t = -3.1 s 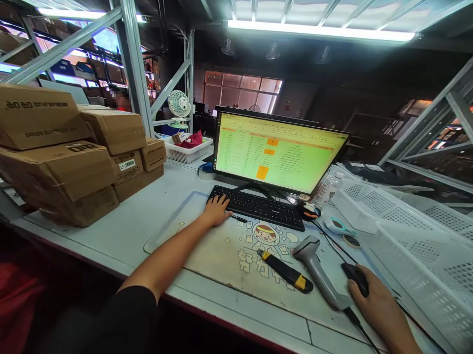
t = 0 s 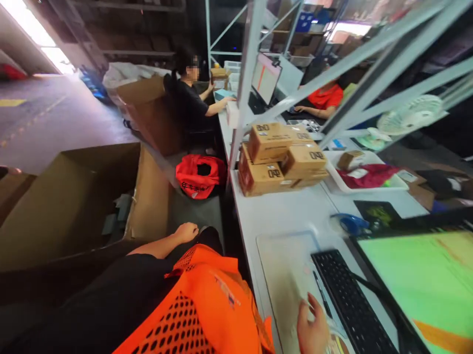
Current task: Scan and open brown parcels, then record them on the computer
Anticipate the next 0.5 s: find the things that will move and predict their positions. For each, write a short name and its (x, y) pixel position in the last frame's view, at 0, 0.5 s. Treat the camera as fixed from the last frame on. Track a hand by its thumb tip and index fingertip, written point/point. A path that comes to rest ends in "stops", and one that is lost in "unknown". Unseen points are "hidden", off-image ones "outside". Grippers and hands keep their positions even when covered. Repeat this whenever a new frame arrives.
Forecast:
left hand: (199, 231)/(197, 236) (134, 220)/(139, 222)
right hand: (293, 282)/(292, 275) (210, 201)/(214, 204)

